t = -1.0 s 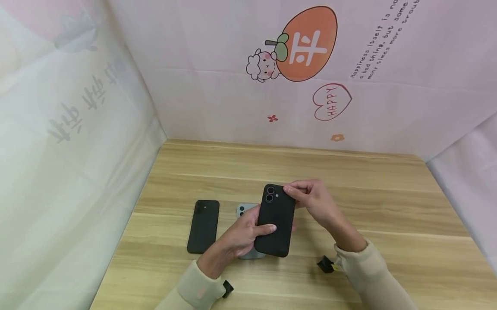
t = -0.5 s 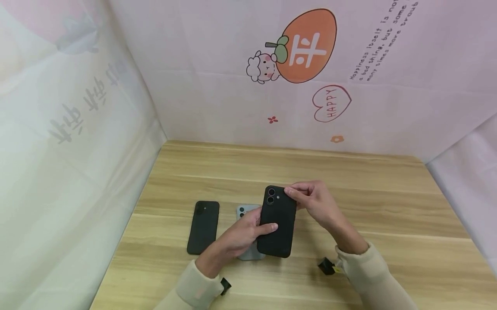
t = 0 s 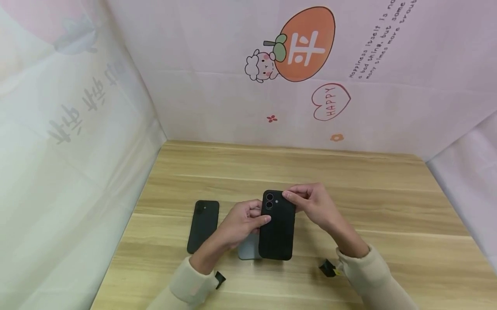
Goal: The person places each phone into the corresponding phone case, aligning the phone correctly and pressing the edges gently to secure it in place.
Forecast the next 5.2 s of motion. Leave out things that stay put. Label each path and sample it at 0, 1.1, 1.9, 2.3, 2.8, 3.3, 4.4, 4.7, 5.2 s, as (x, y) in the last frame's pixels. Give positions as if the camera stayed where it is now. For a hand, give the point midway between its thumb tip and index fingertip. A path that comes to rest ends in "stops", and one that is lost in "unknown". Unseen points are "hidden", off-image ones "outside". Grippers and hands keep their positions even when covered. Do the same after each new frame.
phone in a black case: (277, 225) (267, 207) (268, 218) (267, 216) (264, 206) (265, 213) (268, 214) (265, 212) (263, 206)
left hand: (277, 215) (264, 201) (265, 204) (263, 203) (257, 194) (261, 202) (262, 204) (260, 202) (256, 198)
right hand: (286, 196) (284, 217) (288, 227) (289, 221) (290, 207) (291, 210) (293, 208) (293, 206) (286, 213)

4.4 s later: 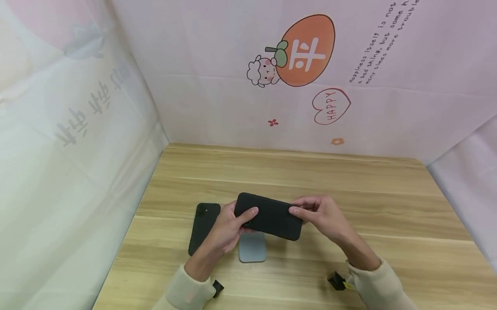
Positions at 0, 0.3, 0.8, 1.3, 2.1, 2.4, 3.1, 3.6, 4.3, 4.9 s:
phone in a black case: (269, 216) (267, 214) (264, 208) (261, 208) (262, 207) (262, 208) (272, 228) (279, 209) (291, 228) (291, 234)
left hand: (263, 206) (261, 204) (257, 201) (255, 200) (255, 200) (256, 200) (270, 216) (275, 211) (285, 228) (286, 234)
right hand: (294, 210) (294, 208) (287, 215) (281, 224) (282, 225) (282, 227) (281, 227) (290, 215) (305, 236) (304, 241)

